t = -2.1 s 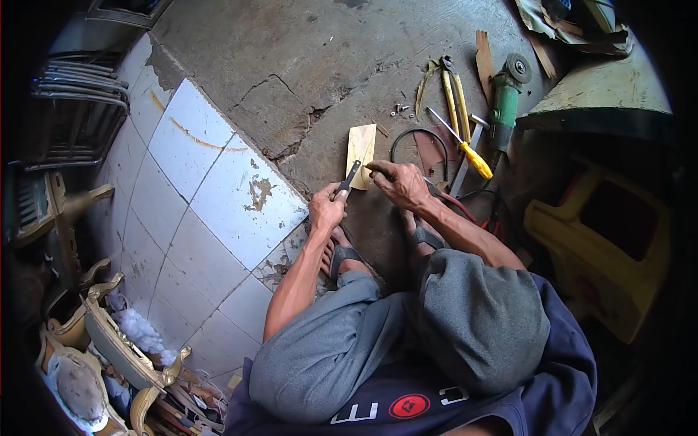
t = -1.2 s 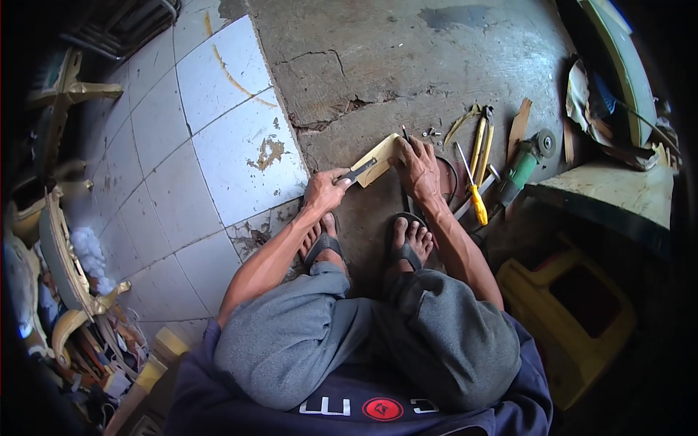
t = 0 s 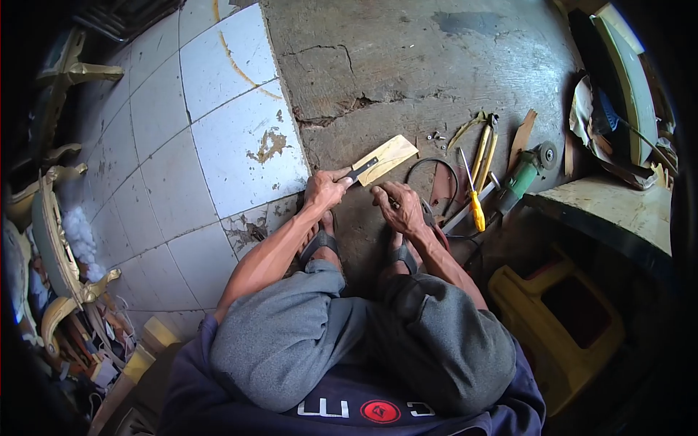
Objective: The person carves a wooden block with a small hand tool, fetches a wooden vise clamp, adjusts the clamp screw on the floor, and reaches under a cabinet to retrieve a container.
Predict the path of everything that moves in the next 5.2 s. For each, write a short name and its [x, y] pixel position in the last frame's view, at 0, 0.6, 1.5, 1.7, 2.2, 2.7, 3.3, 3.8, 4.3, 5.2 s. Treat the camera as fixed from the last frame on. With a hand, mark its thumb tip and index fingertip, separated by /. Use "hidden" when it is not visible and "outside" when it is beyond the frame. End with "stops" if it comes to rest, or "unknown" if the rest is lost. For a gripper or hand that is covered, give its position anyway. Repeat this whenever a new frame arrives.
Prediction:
short dark pencil: [387, 196] [384, 188] [380, 192] [380, 193] [383, 190] [379, 194] [383, 192] [388, 182] [395, 175] [412, 169]
right hand: [373, 197]/[376, 186] [375, 188]/[377, 177] [370, 195]/[372, 184] [370, 195]/[372, 185] [374, 191]/[374, 180] [370, 198]/[370, 188] [376, 190]/[377, 181] [382, 183]/[382, 174] [388, 176]/[392, 167] [407, 170]/[411, 163]

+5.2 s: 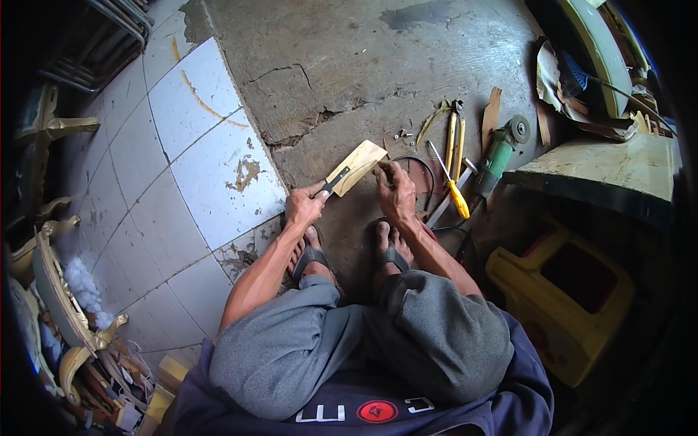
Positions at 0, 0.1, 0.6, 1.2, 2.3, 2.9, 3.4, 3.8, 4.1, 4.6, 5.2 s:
short dark pencil: [383, 171] [381, 170] [388, 166] [390, 165] [391, 163] [390, 166] [373, 177] [384, 169] [383, 170] [381, 172] [360, 184]
right hand: [378, 173]/[381, 166] [377, 173]/[380, 166] [384, 167]/[387, 160] [385, 166]/[389, 158] [388, 165]/[392, 157] [387, 169]/[390, 159] [370, 180]/[371, 169] [378, 175]/[381, 166] [379, 174]/[382, 165] [375, 176]/[378, 166] [357, 190]/[355, 180]

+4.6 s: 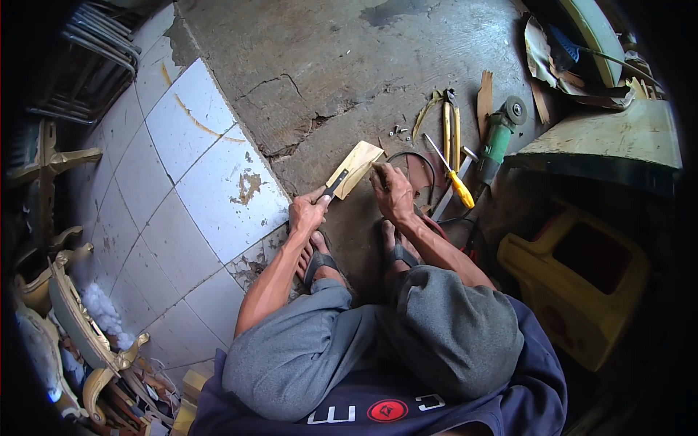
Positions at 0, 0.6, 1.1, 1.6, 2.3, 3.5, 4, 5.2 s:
short dark pencil: [378, 171] [359, 185] [351, 201] [371, 177] [374, 173] [381, 166] [356, 193] [352, 195]
right hand: [373, 176]/[374, 166] [356, 192]/[354, 182] [348, 208]/[346, 199] [366, 179]/[368, 170] [369, 175]/[371, 167] [376, 168]/[380, 161] [350, 200]/[351, 192] [349, 202]/[348, 194]

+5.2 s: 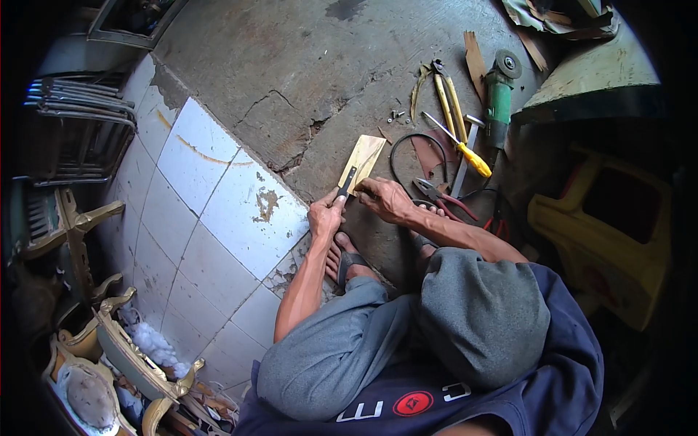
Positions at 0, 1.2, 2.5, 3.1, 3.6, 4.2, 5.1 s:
short dark pencil: [364, 191] [363, 195] [366, 192] [370, 179] [376, 170] [367, 183] [366, 191]
right hand: [362, 198]/[360, 190] [362, 203]/[359, 193] [364, 198]/[361, 190] [365, 186]/[364, 175] [371, 174]/[372, 164] [365, 183]/[366, 174] [364, 197]/[363, 188]

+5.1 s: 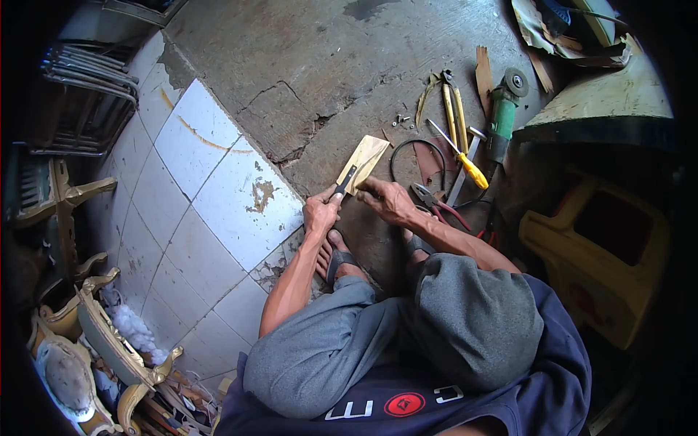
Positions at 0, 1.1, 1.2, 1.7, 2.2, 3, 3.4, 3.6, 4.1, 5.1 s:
short dark pencil: [364, 191] [384, 162] [384, 162] [395, 149] [395, 153] [396, 154] [398, 148] [399, 149] [395, 155] [375, 171]
right hand: [362, 196]/[362, 187] [385, 162]/[388, 155] [380, 166]/[383, 158] [390, 154]/[392, 149] [390, 157]/[391, 152] [395, 154]/[395, 147] [394, 155]/[394, 149] [397, 152]/[397, 145] [394, 153]/[393, 146] [374, 175]/[372, 167]

